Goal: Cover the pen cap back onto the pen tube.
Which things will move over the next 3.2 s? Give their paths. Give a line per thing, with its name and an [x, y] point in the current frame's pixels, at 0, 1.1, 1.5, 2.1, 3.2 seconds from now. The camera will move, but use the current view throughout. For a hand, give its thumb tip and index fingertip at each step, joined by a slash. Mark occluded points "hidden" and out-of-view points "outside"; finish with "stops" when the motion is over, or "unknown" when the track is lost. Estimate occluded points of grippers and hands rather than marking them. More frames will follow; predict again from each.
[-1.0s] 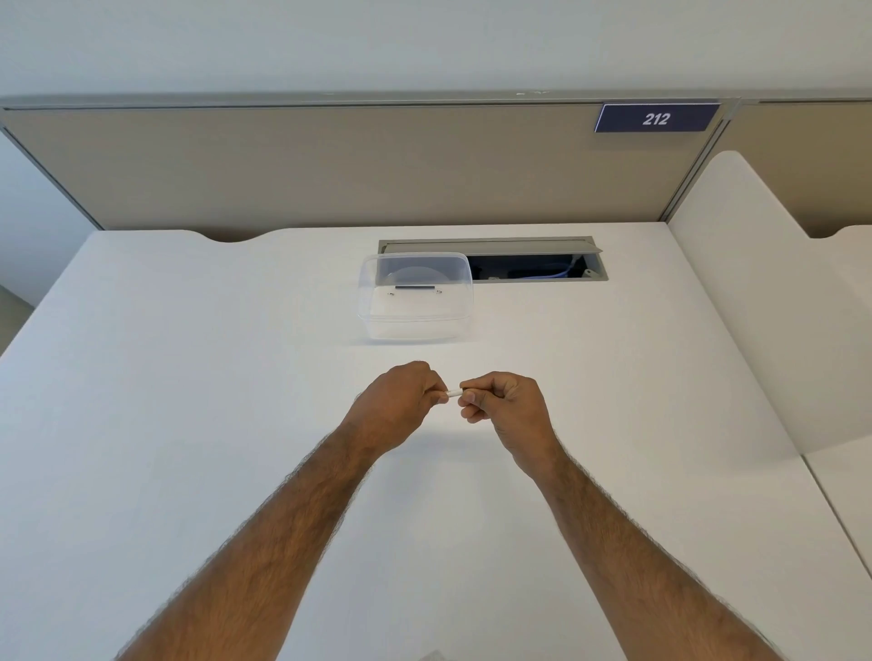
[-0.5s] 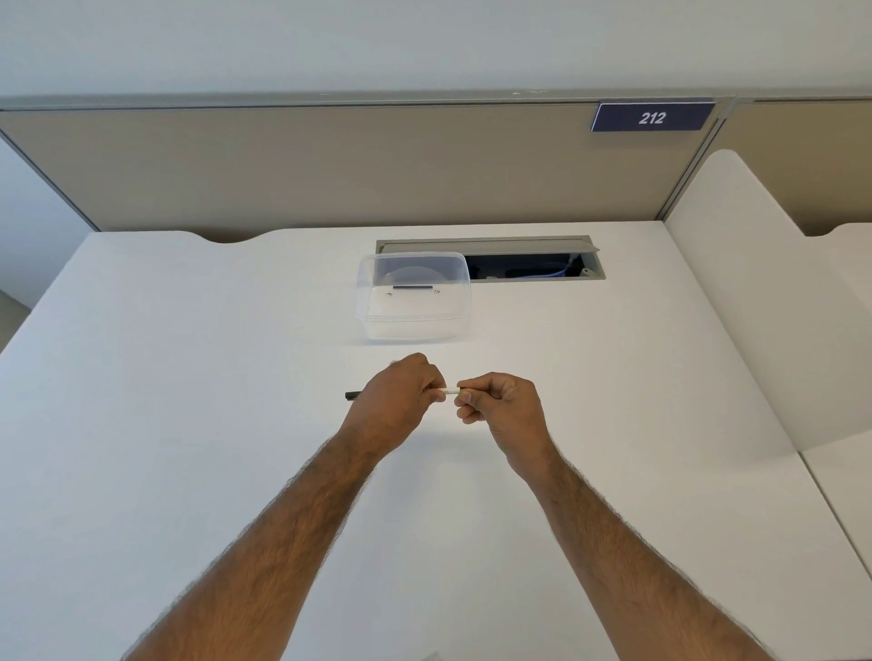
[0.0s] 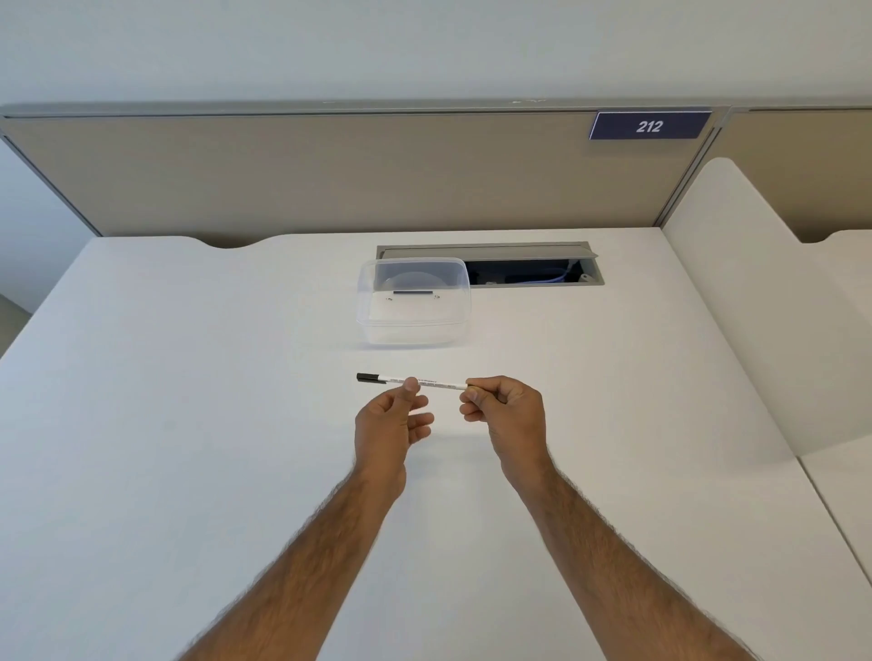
white pen with black cap: [418, 383] [434, 403] [441, 411] [451, 411] [449, 417]
left hand: [412, 380]/[421, 397] [440, 396]/[441, 413] [439, 407]/[437, 403] [437, 409]/[443, 406] [435, 410]/[441, 425]
right hand: [472, 394]/[468, 386] [468, 402]/[462, 395] [456, 407]/[446, 409] [460, 408]/[449, 410] [467, 411]/[462, 414]

